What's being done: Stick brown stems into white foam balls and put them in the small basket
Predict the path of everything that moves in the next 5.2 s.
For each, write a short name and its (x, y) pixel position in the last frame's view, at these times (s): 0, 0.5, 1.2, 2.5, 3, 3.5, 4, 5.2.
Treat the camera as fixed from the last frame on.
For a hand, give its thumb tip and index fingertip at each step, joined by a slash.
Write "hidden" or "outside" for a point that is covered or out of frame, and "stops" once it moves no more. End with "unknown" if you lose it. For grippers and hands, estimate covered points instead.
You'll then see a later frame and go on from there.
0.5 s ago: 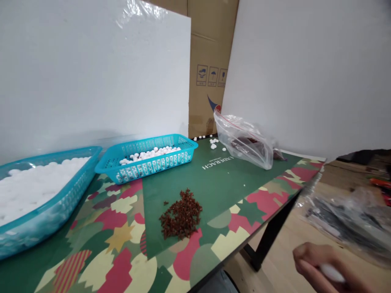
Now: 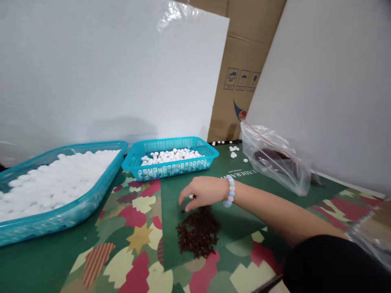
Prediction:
handful of white foam balls: (193, 196) (185, 196) (204, 125) (188, 137) (188, 148) (186, 149) (186, 149) (185, 153)
white foam ball: hidden (139, 230) (157, 140) (160, 152) (153, 150) (151, 154) (152, 155) (158, 164)
small brown stem: (183, 212) hidden hidden (174, 151) hidden hidden hidden hidden
right hand: (187, 208)/(182, 208) (179, 207)/(183, 210) (188, 130)/(186, 122) (169, 159)/(180, 148) (164, 165)/(167, 164) (163, 162)/(167, 164) (162, 163)/(169, 166) (158, 160)/(175, 168)

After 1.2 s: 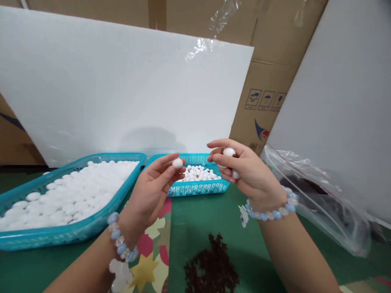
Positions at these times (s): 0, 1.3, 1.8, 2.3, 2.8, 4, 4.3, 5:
handful of white foam balls: (230, 155) (216, 175) (214, 186) (212, 187) (211, 187) (211, 193) (209, 193) (211, 189)
white foam ball: (178, 164) (182, 183) (176, 183) (174, 188) (175, 190) (180, 200) (179, 198) (156, 185)
left hand: (180, 162)/(178, 154) (190, 192)/(186, 174) (184, 189)/(181, 172) (180, 199)/(177, 182) (184, 199)/(179, 185) (197, 217)/(187, 207) (193, 210)/(182, 209) (152, 179)/(169, 168)
right hand: (211, 157)/(210, 148) (194, 199)/(205, 186) (185, 200)/(190, 202) (185, 198)/(190, 204) (185, 199)/(192, 206) (182, 199)/(198, 208) (181, 195)/(197, 206) (199, 183)/(204, 189)

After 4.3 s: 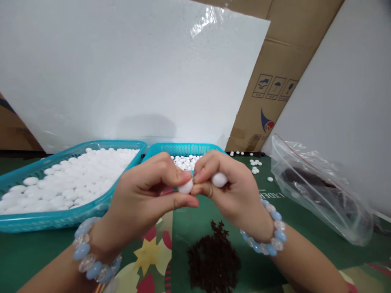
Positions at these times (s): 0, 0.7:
white foam ball: (185, 186) (161, 169)
left hand: (201, 198)/(189, 197) (157, 162)/(177, 150)
right hand: (187, 182)/(206, 194) (212, 168)/(216, 176)

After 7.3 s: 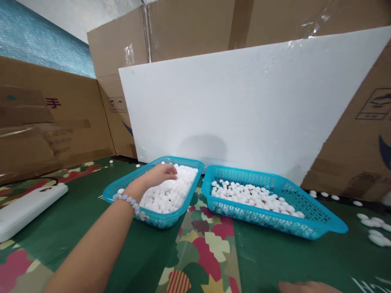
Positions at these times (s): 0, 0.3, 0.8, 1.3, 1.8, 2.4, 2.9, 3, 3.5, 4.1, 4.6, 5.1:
handful of white foam balls: hidden hidden outside outside (313, 217) (308, 217) (319, 225) (322, 226) (327, 229) (317, 227) (313, 229) (326, 220)
white foam ball: hidden (207, 180) (237, 201) (238, 201) (243, 198) (258, 206) (263, 212) (265, 214) (269, 217) (265, 219) (271, 226) (272, 213)
small brown stem: hidden hidden hidden hidden (267, 210) hidden hidden hidden hidden (276, 226) (272, 217) (267, 208)
left hand: (179, 176)/(177, 176) (208, 185)/(201, 171) (238, 204)/(239, 197) (243, 214)/(242, 196) (248, 207)/(246, 188) (262, 216)/(259, 198) (266, 221)/(264, 202) (269, 225)/(267, 205) (273, 231)/(270, 210) (272, 232)/(265, 217) (283, 242)/(281, 227) (270, 210)/(271, 200)

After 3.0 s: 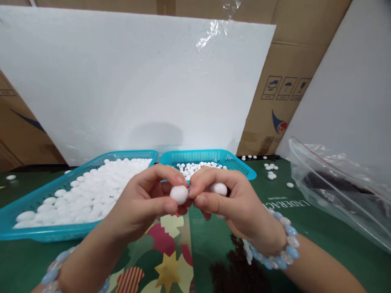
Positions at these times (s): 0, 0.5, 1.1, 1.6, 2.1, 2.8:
handful of white foam balls: (219, 190) (220, 191) (220, 190) (220, 192) (224, 183) (215, 199)
white foam ball: (179, 195) (181, 196) (184, 199) (189, 202) (189, 191) (182, 181)
small brown stem: hidden hidden (193, 202) (189, 194) (186, 188) hidden
left hand: (182, 204)/(181, 186) (184, 209)/(183, 190) (189, 209)/(184, 197) (199, 213)/(195, 201) (187, 188)/(190, 179) (180, 177)/(178, 177)
right hand: (191, 203)/(197, 204) (192, 205)/(198, 209) (189, 200)/(198, 206) (189, 198)/(207, 208) (195, 192)/(211, 185) (223, 157)/(214, 193)

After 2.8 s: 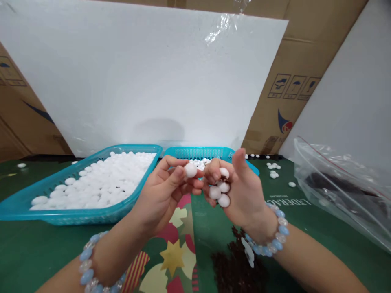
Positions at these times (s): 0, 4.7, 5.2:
left hand: (189, 166)/(186, 167) (97, 190)/(99, 180) (117, 186)/(120, 180)

